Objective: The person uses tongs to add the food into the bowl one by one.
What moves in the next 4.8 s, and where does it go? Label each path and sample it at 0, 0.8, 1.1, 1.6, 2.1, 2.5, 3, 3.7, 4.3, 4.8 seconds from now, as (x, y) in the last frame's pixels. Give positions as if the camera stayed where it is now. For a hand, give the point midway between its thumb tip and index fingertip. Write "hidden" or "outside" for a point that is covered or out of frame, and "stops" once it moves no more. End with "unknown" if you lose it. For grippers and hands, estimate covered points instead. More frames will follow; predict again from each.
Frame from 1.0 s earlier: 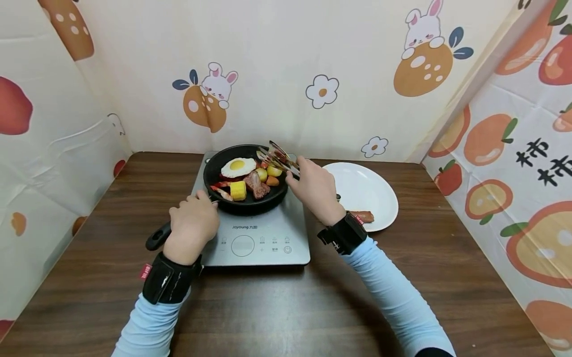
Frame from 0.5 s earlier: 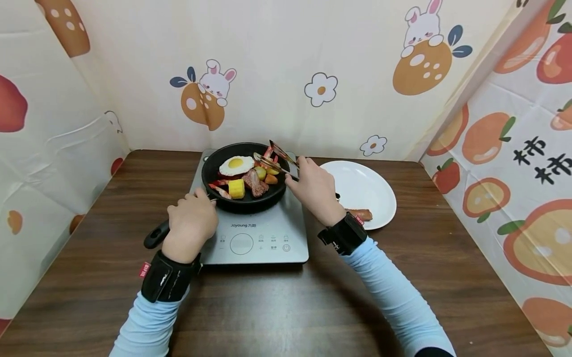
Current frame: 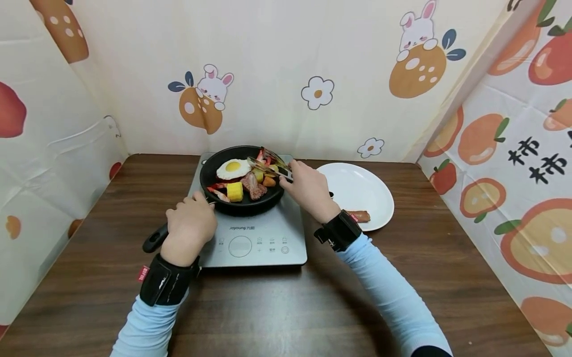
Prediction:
metal tongs: (281, 171) (285, 171) (299, 179) (333, 188) (377, 214) (385, 218) (390, 213) (388, 220) (381, 218) (356, 202)
brown sausage: (356, 216) (356, 216) (356, 216) (356, 216) (356, 216) (356, 216) (356, 216) (353, 214) (350, 208) (324, 192)
right hand: (286, 174) (292, 175) (305, 186) (338, 195) (383, 220) (394, 226) (396, 220) (393, 227) (390, 224) (367, 207)

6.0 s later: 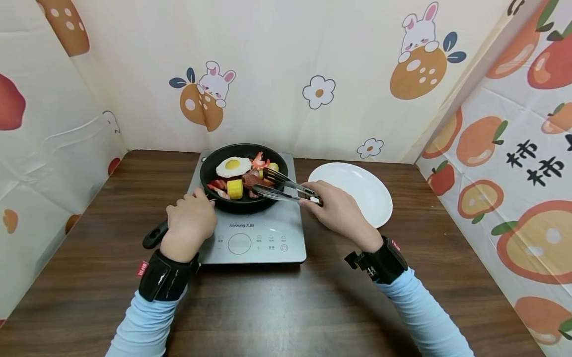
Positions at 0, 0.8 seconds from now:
metal tongs: (291, 190) (328, 192)
right hand: (299, 196) (330, 195)

